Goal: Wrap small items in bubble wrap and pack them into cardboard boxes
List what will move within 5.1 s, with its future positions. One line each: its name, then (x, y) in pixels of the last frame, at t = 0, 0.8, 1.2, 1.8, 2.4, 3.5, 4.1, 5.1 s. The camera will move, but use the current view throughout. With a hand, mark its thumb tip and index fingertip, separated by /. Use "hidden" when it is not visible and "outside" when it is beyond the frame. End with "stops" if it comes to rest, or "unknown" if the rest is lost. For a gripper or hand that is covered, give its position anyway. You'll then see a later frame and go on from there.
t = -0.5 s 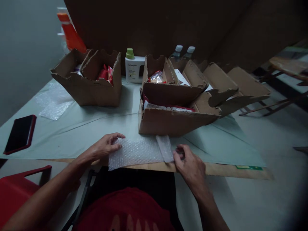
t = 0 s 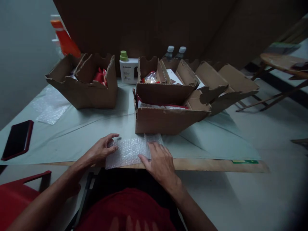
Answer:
narrow bubble wrap strip: (133, 151) (133, 153) (148, 148) (153, 146) (151, 147) (137, 158) (127, 153) (120, 139)
left hand: (119, 147)/(119, 136) (115, 147)/(119, 138) (112, 142)/(117, 134) (144, 126)/(143, 114) (142, 151)/(149, 141) (101, 130)/(104, 123) (108, 177)/(121, 159) (115, 157)/(119, 145)
right hand: (143, 152)/(146, 148) (155, 150)/(152, 150) (190, 150)/(189, 148) (179, 127)/(180, 125) (170, 146)/(164, 138) (163, 171)/(164, 155) (136, 177)/(131, 173) (131, 151)/(126, 148)

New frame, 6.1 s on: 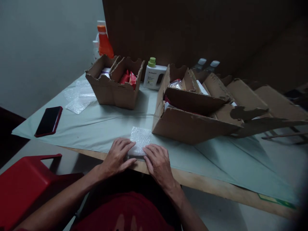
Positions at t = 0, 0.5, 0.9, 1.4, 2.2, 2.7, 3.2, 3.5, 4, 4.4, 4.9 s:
narrow bubble wrap strip: (140, 144) (138, 143) (146, 154) (176, 177) (189, 107) (190, 108) (194, 110) (201, 108) (199, 123) (177, 117) (161, 114)
cardboard box with red-edged white packets: (191, 119) (191, 119) (191, 119) (191, 119) (201, 121) (201, 118) (200, 119) (198, 121) (201, 136) (178, 132) (156, 128)
left hand: (133, 155)/(136, 143) (130, 141)/(130, 133) (144, 157)/(145, 151) (164, 162)/(170, 151) (184, 122)/(186, 120) (184, 121)/(185, 121) (182, 120)/(182, 118) (164, 117)/(162, 96) (175, 147)/(169, 126) (155, 141)/(149, 126) (131, 125)/(125, 114)
right hand: (146, 156)/(141, 150) (145, 151)/(141, 144) (150, 159)/(146, 155) (180, 180)/(176, 176) (197, 109)/(190, 107) (195, 108)/(191, 111) (199, 107)/(205, 108) (271, 126)/(263, 124) (210, 154)/(207, 149) (192, 148)/(188, 144) (178, 149)/(180, 139)

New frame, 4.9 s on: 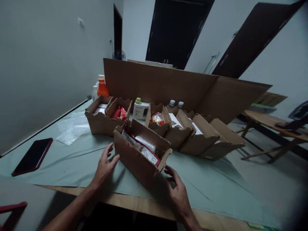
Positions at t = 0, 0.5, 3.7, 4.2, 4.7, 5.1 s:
narrow bubble wrap strip: (145, 142) (152, 141) hidden hidden hidden hidden
cardboard box with red-edged white packets: (142, 156) (147, 146) (138, 123) stops
left hand: (120, 155)/(115, 144) (142, 171)/(131, 145) unknown
right hand: (162, 176)/(163, 165) (154, 170)/(154, 161) (142, 159)/(141, 157) (139, 159)/(141, 156) (145, 159)/(142, 157) (128, 139)/(124, 132)

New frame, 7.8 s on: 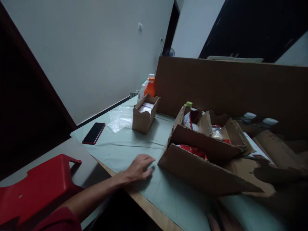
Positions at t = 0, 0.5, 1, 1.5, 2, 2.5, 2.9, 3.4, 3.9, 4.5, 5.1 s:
cardboard box with red snack packets: (212, 166) (212, 166) (212, 166) (212, 166) (212, 166) (212, 166) (212, 166) (212, 166) (212, 166) (212, 166) (202, 160)
wide bubble wrap sheet: (119, 124) (122, 121) (142, 171) (148, 198) (170, 219) outside outside (174, 224) outside (171, 223) (171, 223)
left hand: (149, 168)/(155, 159) (120, 124)/(123, 123) (136, 188)/(143, 188) outside/(145, 219) (151, 228)/(164, 225) (148, 220)/(158, 226) (150, 214)/(159, 219) (160, 208)/(166, 196) (162, 218)/(167, 218) (150, 193)/(154, 182) (172, 165)/(170, 153)

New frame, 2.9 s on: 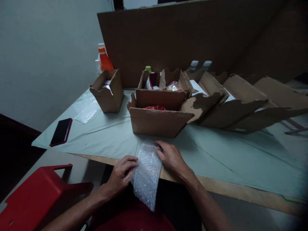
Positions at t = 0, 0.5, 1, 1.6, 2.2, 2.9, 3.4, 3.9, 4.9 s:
wide bubble wrap sheet: (147, 175) (153, 164) (163, 178) (153, 165) (153, 165) (153, 165) (159, 153) (151, 164) (153, 156)
left hand: (130, 166)/(136, 166) (136, 159)/(140, 150) (140, 165)/(144, 163) (126, 153)/(128, 144) (142, 125)/(139, 117) (133, 130)/(130, 120) (138, 133)/(136, 134) (124, 169)/(129, 171) (135, 148)/(132, 152)
right hand: (157, 150)/(152, 143) (168, 153)/(172, 155) (191, 164)/(190, 150) (180, 144)/(182, 135) (172, 129)/(173, 125) (177, 135)/(175, 131) (191, 138)/(189, 139) (185, 198)/(177, 199) (174, 161)/(174, 157)

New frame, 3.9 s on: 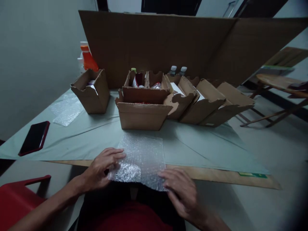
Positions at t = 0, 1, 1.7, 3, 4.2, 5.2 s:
wide bubble wrap sheet: (141, 162) (143, 154) (142, 153) (134, 152) (119, 146) (113, 143)
left hand: (114, 168)/(119, 170) (125, 147)/(122, 151) (126, 149)/(127, 138) unknown
right hand: (172, 187)/(164, 189) (162, 156)/(161, 152) (165, 168)/(158, 156) (129, 132)/(123, 131) (138, 158)/(127, 148) (122, 151)/(118, 152)

